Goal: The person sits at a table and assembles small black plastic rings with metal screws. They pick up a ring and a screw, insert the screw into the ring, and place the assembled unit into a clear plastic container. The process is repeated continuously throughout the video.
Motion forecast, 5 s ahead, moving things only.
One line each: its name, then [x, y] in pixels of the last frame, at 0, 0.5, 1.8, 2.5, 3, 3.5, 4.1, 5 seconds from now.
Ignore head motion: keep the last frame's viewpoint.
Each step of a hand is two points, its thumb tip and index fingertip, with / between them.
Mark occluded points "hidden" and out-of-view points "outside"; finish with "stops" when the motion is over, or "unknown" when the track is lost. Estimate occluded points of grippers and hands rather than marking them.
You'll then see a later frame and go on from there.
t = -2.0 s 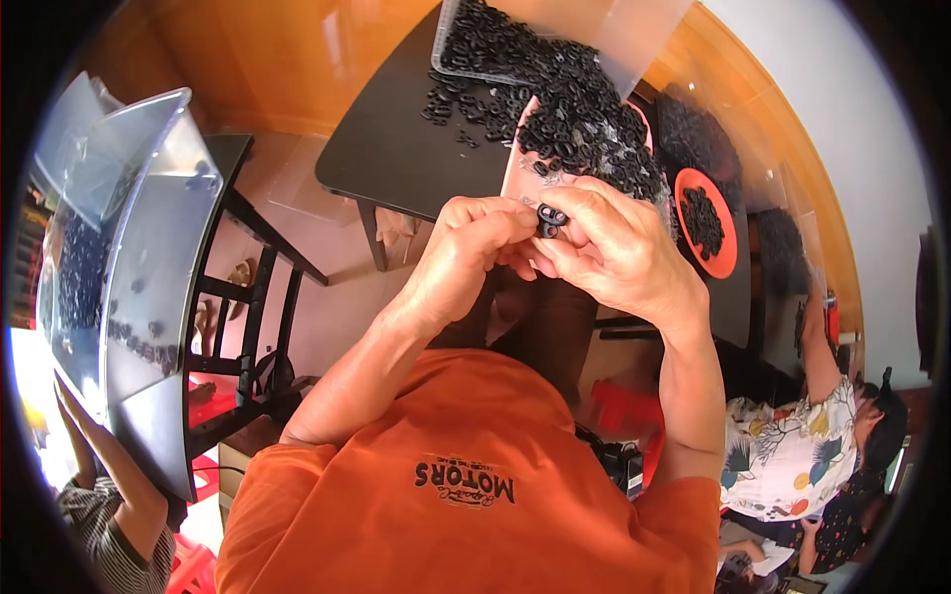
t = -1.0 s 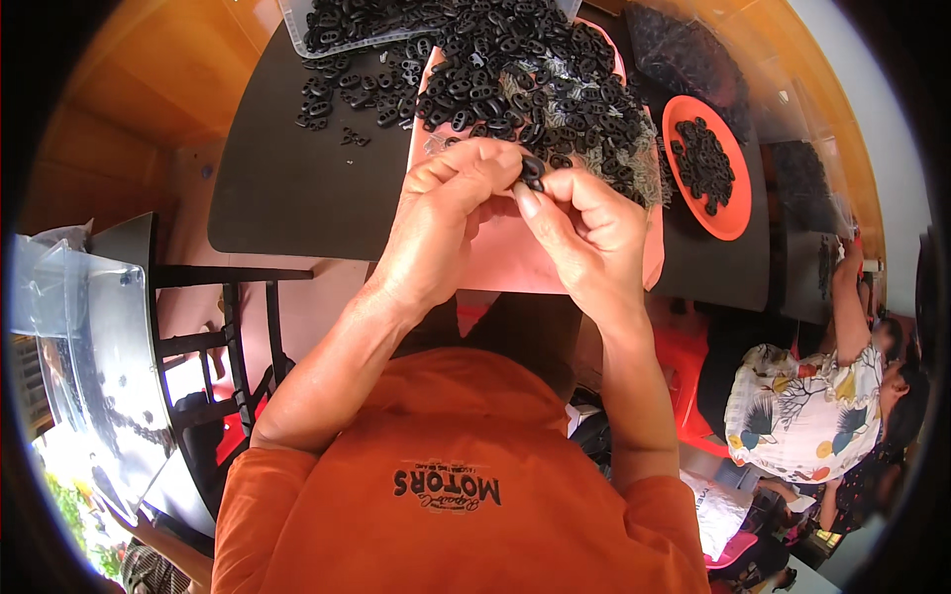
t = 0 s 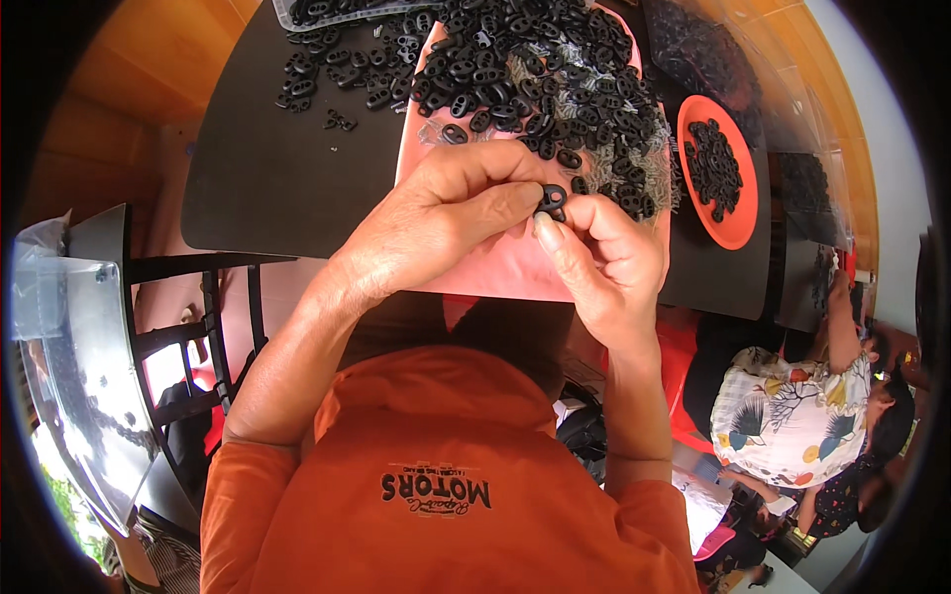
black oval plastic cord lock: [551, 200] [543, 204] [542, 210] [546, 229] [541, 232] [537, 231] [536, 230] [551, 225]
left hand: [548, 189]/[549, 207] [533, 190]/[535, 211] [530, 197]/[533, 221] [529, 219]/[533, 233] [522, 215]/[531, 236] [519, 215]/[516, 235] [516, 220]/[508, 245] [513, 213]/[520, 233]
right hand: [541, 224]/[548, 233] [532, 229]/[537, 236] [521, 249]/[541, 224] [530, 244]/[553, 203] [530, 250]/[562, 227] [538, 254]/[546, 214] [514, 248]/[558, 233] [566, 223]/[568, 233]

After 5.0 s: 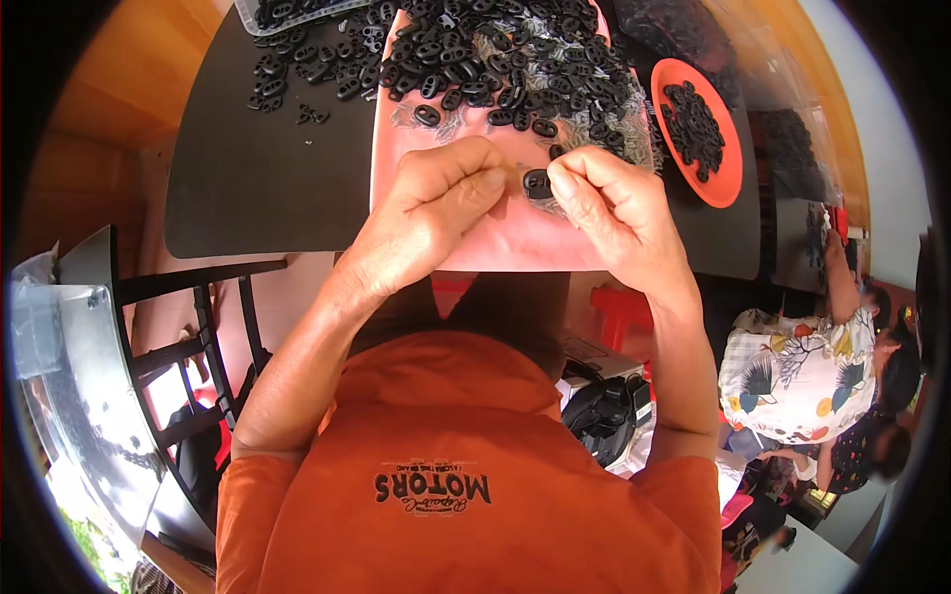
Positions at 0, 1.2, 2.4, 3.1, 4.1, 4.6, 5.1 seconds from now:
left hand: [499, 175]/[509, 196] [513, 165]/[513, 187] [286, 78]/[387, 104] [524, 235]/[452, 257] [516, 237]/[448, 260] [511, 237]/[444, 259] [467, 73]/[471, 53]
right hand: [553, 179]/[556, 191] [531, 160]/[542, 169] [557, 147]/[552, 137] [535, 124]/[535, 103] [527, 102]/[523, 91] [511, 100]/[500, 94] [514, 76]/[503, 77]

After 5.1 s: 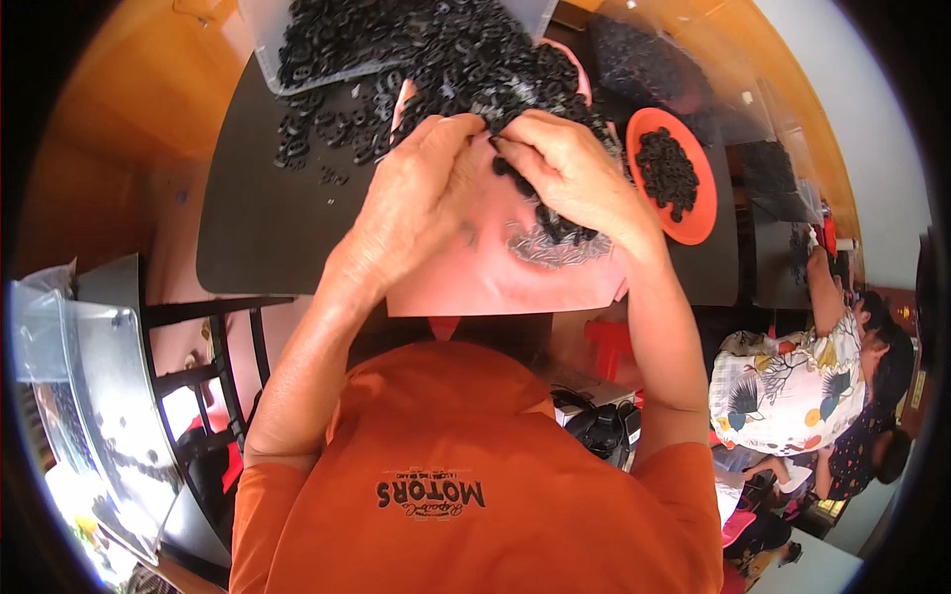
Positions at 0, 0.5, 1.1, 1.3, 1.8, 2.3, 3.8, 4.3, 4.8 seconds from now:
small black plastic ring insert: hidden [491, 195] [489, 291] [495, 287] [491, 298] [493, 298] [359, 170] [308, 185] [465, 266]
left hand: [473, 146]/[476, 126] [470, 190]/[486, 210] [473, 298]/[487, 297] [472, 292]/[480, 293] [466, 301]/[473, 304] [467, 302]/[470, 308] [335, 168]/[359, 188] [280, 190]/[312, 202] [437, 268]/[452, 275]
right hand: [511, 144]/[502, 143] [485, 217]/[517, 192] [491, 290]/[522, 289] [511, 222]/[514, 217] [482, 221]/[472, 211] [480, 227]/[453, 210] [487, 309]/[483, 275] [501, 293]/[495, 281] [503, 190]/[496, 177]

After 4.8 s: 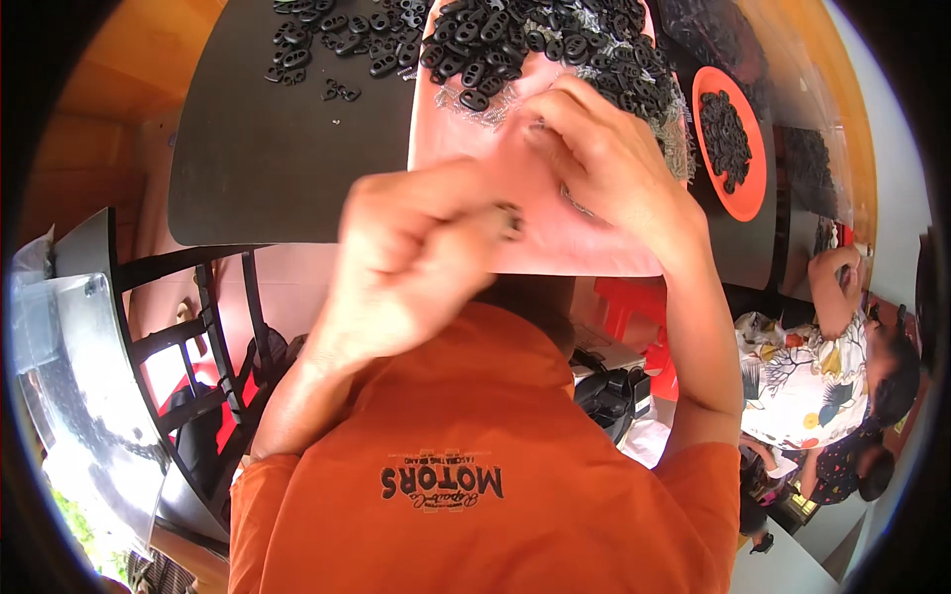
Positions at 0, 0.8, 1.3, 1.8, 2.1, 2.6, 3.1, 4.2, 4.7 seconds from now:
small black plastic ring insert: [508, 221] [545, 247] [549, 246] [609, 196] [609, 191] [608, 182] [607, 173] [614, 167] [608, 176]
small metal spring: hidden [530, 139] [530, 147] hidden hidden hidden [613, 164] [633, 167] [615, 173]
left hand: [470, 222]/[490, 233] [515, 245]/[502, 251] [513, 247]/[503, 251] [584, 196]/[581, 201] [631, 138]/[638, 145] [616, 159]/[630, 151] [594, 163]/[621, 159] [606, 171]/[603, 188] [603, 178]/[600, 199]
right hand: [550, 129]/[544, 112] [567, 127]/[568, 120] [565, 144]/[546, 129] [602, 116]/[599, 102] [671, 135]/[672, 126] [645, 166]/[629, 129] [633, 162]/[626, 139] [634, 156]/[646, 158] [620, 164]/[639, 174]

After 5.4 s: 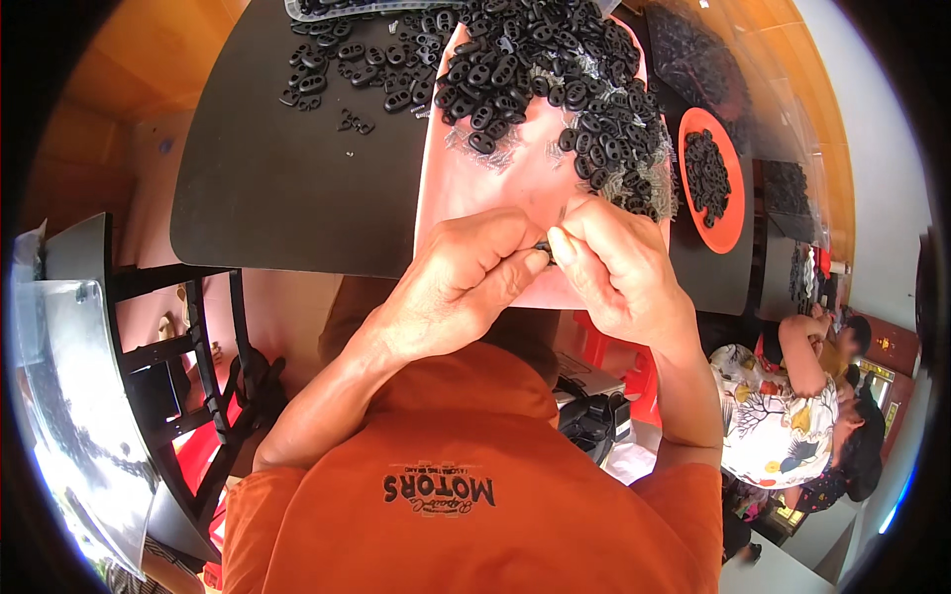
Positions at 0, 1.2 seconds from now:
left hand: [533, 263]/[520, 271] [543, 242]/[551, 252]
right hand: [555, 242]/[573, 246] [566, 121]/[577, 134]

